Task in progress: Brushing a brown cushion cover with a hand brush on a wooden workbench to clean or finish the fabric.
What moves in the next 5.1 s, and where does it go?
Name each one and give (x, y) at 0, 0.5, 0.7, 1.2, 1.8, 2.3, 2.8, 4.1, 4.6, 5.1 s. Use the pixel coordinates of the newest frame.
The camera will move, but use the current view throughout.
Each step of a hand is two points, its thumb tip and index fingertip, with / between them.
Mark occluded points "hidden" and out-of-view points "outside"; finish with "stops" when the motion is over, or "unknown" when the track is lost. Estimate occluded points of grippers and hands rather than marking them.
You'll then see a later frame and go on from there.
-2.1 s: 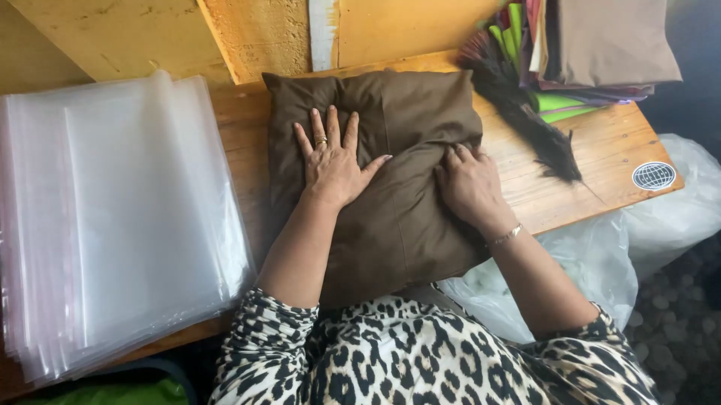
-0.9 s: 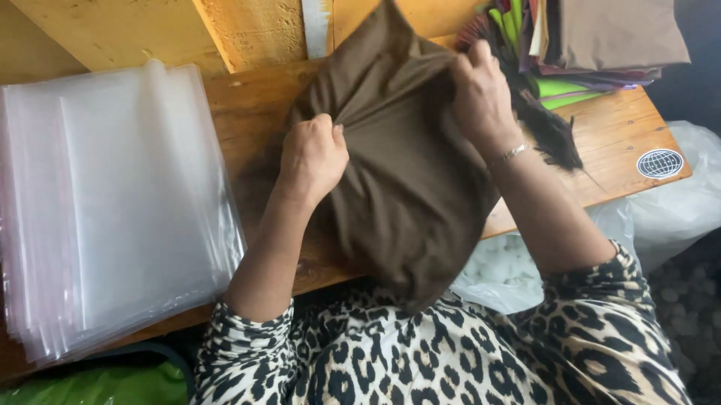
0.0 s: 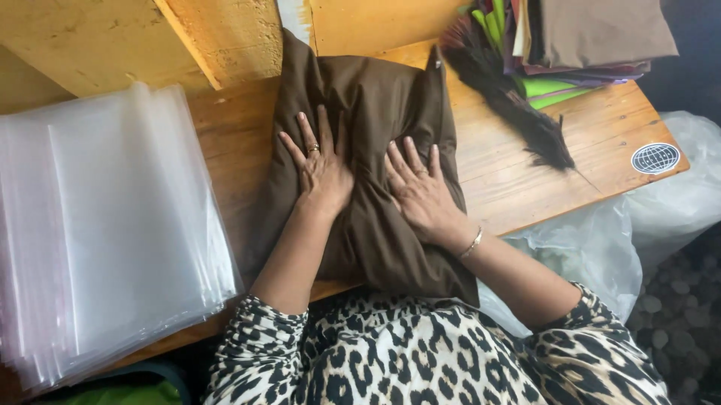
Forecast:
brown cushion: (370, 180) (374, 206) (361, 208) (363, 212) (373, 185) (371, 184) (373, 188) (374, 180) (371, 188) (388, 179)
dark feather duster: (513, 104) (513, 104) (513, 104) (513, 104) (513, 104) (513, 104) (515, 100) (464, 97) (511, 110) (389, 104)
left hand: (357, 152)/(343, 119) (360, 145)/(334, 118) (384, 129)/(361, 101) (371, 168)/(361, 142) (380, 124)/(358, 100) (380, 129)/(351, 92) (367, 209)/(337, 167) (364, 218)/(332, 179) (362, 225)/(324, 195) (425, 276)/(391, 223)
right hand: (383, 199)/(385, 158) (405, 142)/(405, 104) (373, 196)/(356, 167) (392, 154)/(393, 145) (427, 201)/(441, 157) (482, 157)/(499, 133) (540, 134)/(544, 143) (495, 139)/(505, 148) (544, 153)/(547, 165) (449, 146)/(460, 146)

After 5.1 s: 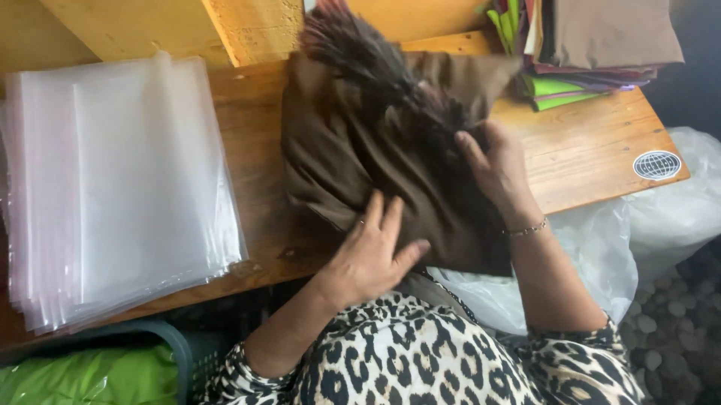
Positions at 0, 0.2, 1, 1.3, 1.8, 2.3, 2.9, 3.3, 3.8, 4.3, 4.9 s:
brown cushion: (400, 158) (385, 162) (406, 149) (404, 144) (397, 145) (386, 157) (384, 164) (390, 164) (389, 172) (389, 172) (383, 164)
dark feather duster: (406, 90) (450, 71) (410, 93) (410, 94) (412, 98) (424, 96) (417, 98) (419, 99) (415, 100) (415, 104) (346, 132)
left hand: (429, 251)/(399, 202) (371, 215)/(390, 197) (376, 171)/(348, 135) (386, 151)/(352, 128) (366, 144)/(329, 118) (390, 131)/(371, 122) (390, 158)/(364, 136) (379, 142)/(338, 130) (364, 142)/(330, 148) (356, 145)/(307, 144) (418, 216)/(400, 191)
right hand: (460, 136)/(470, 137) (489, 113)/(509, 111) (448, 146)/(450, 142) (450, 160)/(448, 145) (452, 164)/(452, 148) (456, 163)/(459, 156) (454, 164)/(456, 156) (453, 165)/(455, 158) (452, 165)/(455, 157) (451, 166)/(454, 158) (426, 195)/(426, 180)

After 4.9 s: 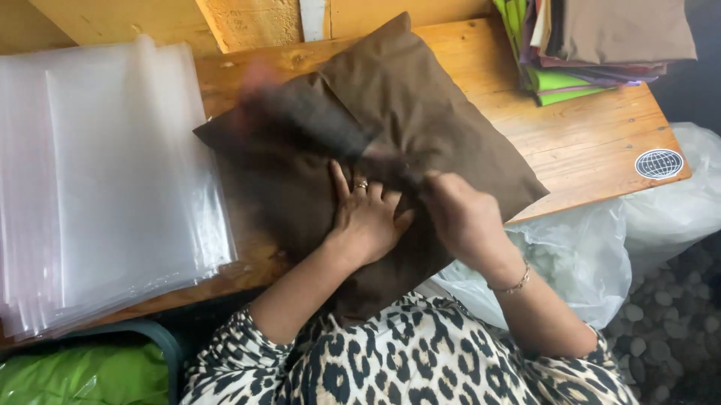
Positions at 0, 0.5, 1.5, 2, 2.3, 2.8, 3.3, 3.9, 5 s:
brown cushion: (377, 163) (361, 166) (378, 181) (368, 157) (359, 154) (375, 144) (371, 146) (356, 177) (365, 162)
dark feather duster: (338, 133) (468, 60) (472, 122) (465, 6) (365, 125) (371, 87) (494, 83) (404, 74) (465, 58)
left hand: (413, 218)/(395, 191) (407, 224)/(399, 175) (330, 132)/(305, 115) (306, 189)/(261, 152) (345, 102)/(291, 61) (348, 137)/(317, 116) (335, 144)/(319, 150) (326, 118)/(305, 112) (316, 118)/(283, 92)
right hand: (422, 198)/(422, 182) (488, 144)/(508, 126) (469, 196)/(497, 191) (475, 69)/(495, 62) (423, 156)/(414, 133) (446, 152)/(446, 148) (515, 152)/(512, 165) (466, 137)/(469, 143) (483, 111)/(486, 82)

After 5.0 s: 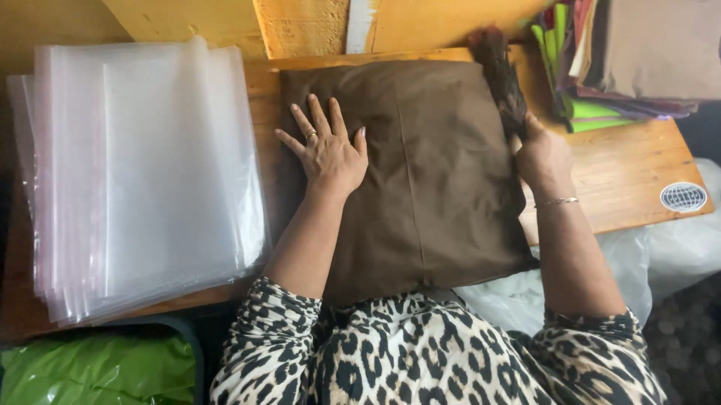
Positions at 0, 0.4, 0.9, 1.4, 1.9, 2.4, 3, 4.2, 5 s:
brown cushion: (403, 178) (397, 179) (402, 184) (424, 173) (425, 160) (403, 182) (395, 179) stops
dark feather duster: (505, 88) (414, 117) (455, 117) (384, 69) (535, 112) (511, 117) (495, 102) (447, 102) (536, 108)
left hand: (362, 132)/(331, 104) (354, 131)/(324, 109) (341, 132)/(318, 120) (363, 148)/(340, 152) (382, 163)/(347, 136) (376, 131)/(347, 100) (373, 133)/(346, 106) (395, 140)/(372, 110) (381, 135)/(359, 105)
right hand: (517, 140)/(522, 112) (481, 180)/(464, 144) (487, 185)/(492, 159) (439, 131)/(437, 97) (548, 165)/(549, 141) (529, 172)/(532, 175) (515, 157)/(509, 134) (501, 165)/(486, 135) (527, 166)/(529, 134)

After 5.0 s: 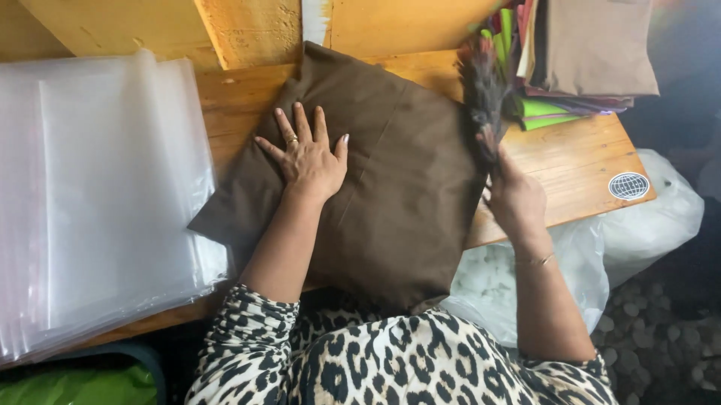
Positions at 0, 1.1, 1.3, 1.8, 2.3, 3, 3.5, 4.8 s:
brown cushion: (355, 180) (370, 185) (372, 176) (367, 176) (367, 172) (368, 169) (364, 172) (378, 171)
dark feather duster: (487, 104) (441, 66) (332, 172) (418, 84) (465, 92) (397, 129) (504, 143) (486, 113)
left hand: (341, 140)/(317, 111) (320, 164)/(282, 133) (345, 142)/(301, 104) (358, 157)/(320, 120) (356, 160)/(320, 126) (356, 158)/(318, 127) (336, 130)/(297, 111) (339, 144)/(310, 115)
right hand: (483, 161)/(483, 129) (443, 135)/(464, 130) (388, 229)/(361, 193) (447, 166)/(444, 127) (485, 143)/(480, 123) (450, 215)/(440, 175) (499, 180)/(507, 181) (494, 164)/(494, 138)

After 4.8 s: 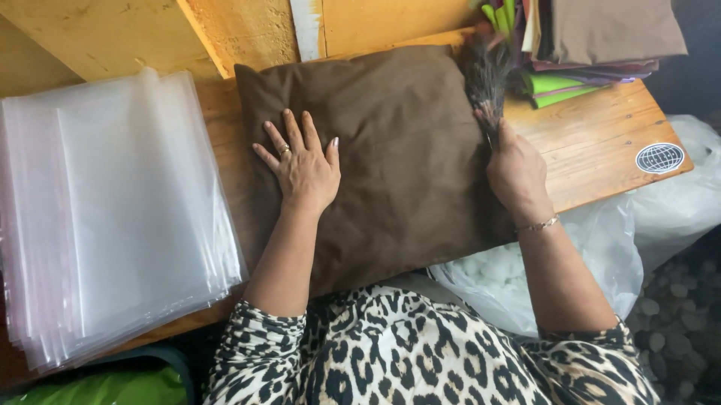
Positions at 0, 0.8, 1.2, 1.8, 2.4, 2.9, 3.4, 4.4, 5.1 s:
brown cushion: (377, 166) (376, 164) (368, 165) (369, 165) (368, 164) (367, 162) (368, 165) (379, 162) (398, 186)
dark feather duster: (487, 96) (360, 128) (480, 103) (460, 69) (475, 114) (441, 133) (440, 159) (406, 104) (438, 95)
left hand: (335, 144)/(304, 117) (326, 137)/(299, 114) (318, 132)/(289, 114) (316, 135)/(286, 117) (318, 134)/(286, 116) (317, 134)/(285, 116) (304, 134)/(292, 142) (333, 146)/(306, 119) (357, 160)/(344, 155)
right hand: (498, 149)/(497, 121) (423, 212)/(405, 172) (495, 164)/(493, 138) (482, 114)/(476, 113) (500, 185)/(500, 157) (494, 198)/(487, 174) (478, 222)/(485, 216) (469, 159)/(448, 130) (474, 152)/(464, 126)

